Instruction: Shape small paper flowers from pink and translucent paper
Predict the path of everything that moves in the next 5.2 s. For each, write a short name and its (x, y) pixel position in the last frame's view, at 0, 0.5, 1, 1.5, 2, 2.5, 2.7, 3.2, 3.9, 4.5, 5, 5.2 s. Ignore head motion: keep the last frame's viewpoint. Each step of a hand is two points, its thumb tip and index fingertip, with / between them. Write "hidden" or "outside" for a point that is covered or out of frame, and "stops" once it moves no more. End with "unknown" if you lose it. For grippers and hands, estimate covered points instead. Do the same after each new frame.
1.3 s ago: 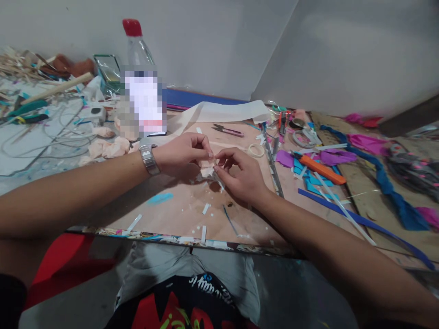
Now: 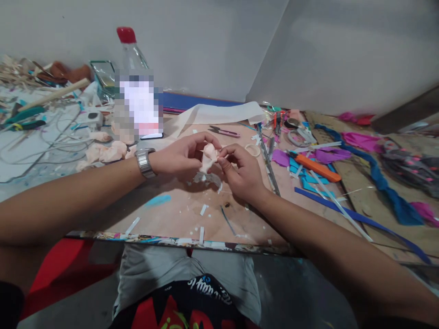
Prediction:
pale pink paper flower: (209, 156) (206, 155) (205, 160) (207, 166) (207, 164) stops
left hand: (209, 171)/(219, 151) (221, 158)/(212, 155) (219, 152)/(212, 155) (218, 164)/(211, 162) (219, 165)/(212, 164) (219, 163)/(205, 156) (220, 161)/(206, 157) (217, 163)/(205, 160) (212, 168)/(209, 158) (209, 166)/(210, 163) (213, 169)/(211, 161) (214, 169)/(211, 159)
right hand: (218, 156)/(219, 159) (212, 162)/(215, 162) (210, 166)/(212, 166) (210, 168)/(215, 172) (211, 165)/(218, 166) (207, 165)/(212, 162) (210, 161)/(214, 159) (208, 162)/(213, 160) (209, 164)/(212, 166) (210, 167)/(212, 169) (207, 164)/(212, 167) (208, 161)/(213, 165)

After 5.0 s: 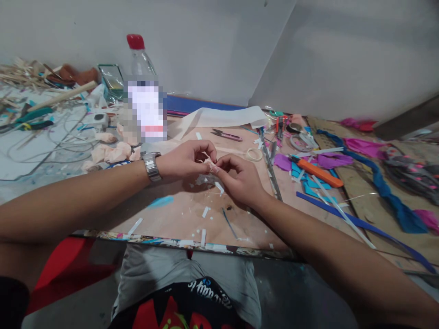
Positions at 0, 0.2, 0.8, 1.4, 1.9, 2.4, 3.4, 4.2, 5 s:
pale pink paper flower: (209, 164) (212, 165) (210, 168) (211, 170) (208, 172) (207, 173) (205, 176) stops
left hand: (215, 172)/(213, 164) (216, 172)/(214, 162) (217, 176)/(217, 166) (218, 179)/(216, 168) (212, 179)/(213, 171) (208, 179)/(210, 173) (204, 180)/(206, 176) stops
right hand: (210, 166)/(214, 170) (211, 164)/(216, 168) (211, 170)/(216, 172) (212, 172)/(218, 173) (211, 175)/(216, 176) (210, 178)/(213, 179) (210, 182)/(212, 183) stops

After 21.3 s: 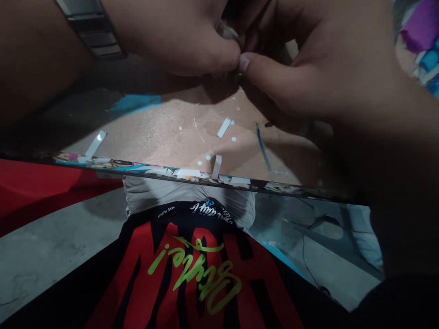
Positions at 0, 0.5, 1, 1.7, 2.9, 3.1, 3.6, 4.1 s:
pale pink paper flower: (232, 38) (231, 37) (231, 36) (231, 37) (238, 38) (240, 37) (245, 28) (251, 21)

